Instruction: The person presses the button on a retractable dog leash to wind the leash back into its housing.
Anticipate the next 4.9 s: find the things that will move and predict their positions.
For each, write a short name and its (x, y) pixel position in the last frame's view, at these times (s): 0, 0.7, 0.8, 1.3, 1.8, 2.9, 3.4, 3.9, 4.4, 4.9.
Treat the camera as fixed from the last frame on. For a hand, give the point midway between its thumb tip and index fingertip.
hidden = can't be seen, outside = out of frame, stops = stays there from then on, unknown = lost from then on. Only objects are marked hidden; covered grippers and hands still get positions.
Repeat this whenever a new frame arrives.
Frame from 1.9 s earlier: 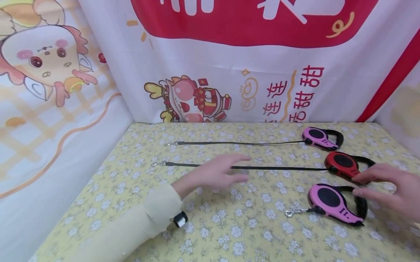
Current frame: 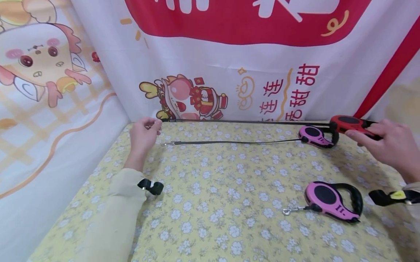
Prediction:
red retractable dog leash: (352, 127) (349, 121) (348, 120) (344, 118) (343, 117) (338, 117) (336, 118) (335, 119) (332, 120) (330, 121)
left hand: (158, 122) (159, 118) (161, 118) (167, 118) (169, 118) (173, 119) (174, 120) (177, 121) stops
right hand: (349, 141) (347, 135) (345, 134) (339, 129) (339, 126) (335, 128) (331, 130) (329, 132) (327, 133) (326, 137)

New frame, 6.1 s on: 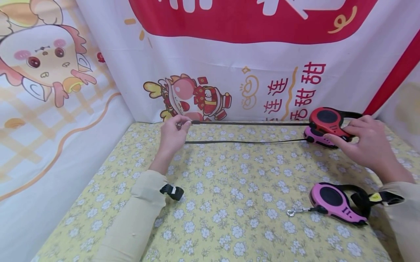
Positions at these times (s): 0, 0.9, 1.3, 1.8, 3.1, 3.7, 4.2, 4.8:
red retractable dog leash: (331, 122) (329, 124) (327, 125) (327, 125) (326, 125) stops
left hand: (187, 122) (189, 123) (190, 123) (191, 124) (196, 126) (198, 127) stops

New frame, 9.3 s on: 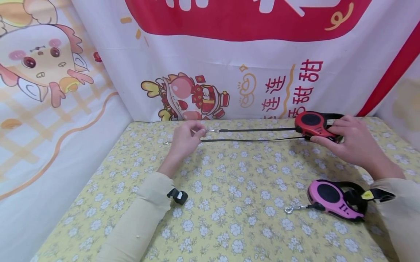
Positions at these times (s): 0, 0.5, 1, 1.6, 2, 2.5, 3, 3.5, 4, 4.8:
red retractable dog leash: (316, 125) (315, 125) (313, 126) (312, 126) (311, 127) (309, 127) (308, 127) (307, 128) (306, 128) (304, 129)
left hand: (202, 130) (203, 131) (204, 131) (205, 132) (205, 133) (206, 132) (208, 134) (209, 134) stops
right hand: (315, 140) (314, 141) (313, 140) (311, 140) (310, 139) (309, 139) (308, 140) (307, 141) (306, 141) (304, 143)

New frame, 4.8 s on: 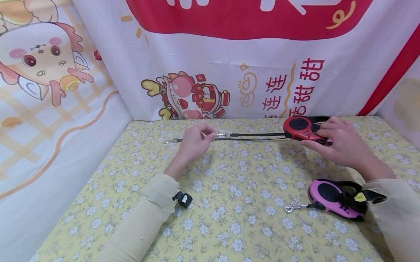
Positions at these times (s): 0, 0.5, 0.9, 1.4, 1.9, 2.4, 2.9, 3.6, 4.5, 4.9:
red retractable dog leash: (304, 129) (304, 129) (303, 129) (300, 130) (298, 130) (297, 130) (296, 131) (294, 131) (290, 132) (287, 133)
left hand: (212, 135) (213, 135) (213, 135) (215, 135) (217, 136) (218, 136) (219, 136) (220, 136) (224, 138) (229, 140)
right hand: (304, 142) (303, 143) (302, 144) (299, 144) (298, 143) (297, 143) (295, 144) (294, 148) (289, 149) (288, 151)

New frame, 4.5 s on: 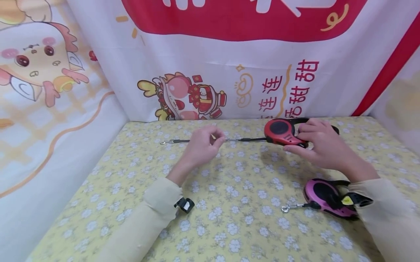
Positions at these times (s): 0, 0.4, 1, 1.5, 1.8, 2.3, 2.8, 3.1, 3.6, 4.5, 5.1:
red retractable dog leash: (286, 132) (283, 133) (280, 134) (280, 134) (284, 132) (303, 136) (321, 154) (323, 160) stops
pink retractable dog leash: (321, 131) (321, 131) (321, 131) (321, 131) (321, 131) (321, 131) (321, 131) (321, 131) (311, 130) (315, 128) (325, 117)
left hand: (221, 139) (225, 141) (231, 145) (232, 144) (234, 144) (254, 147) (281, 163) (288, 169) (241, 143) (174, 141) (162, 117)
right hand: (285, 150) (284, 151) (281, 152) (282, 153) (285, 151) (305, 151) (329, 169) (325, 172) (321, 138) (320, 138) (326, 127)

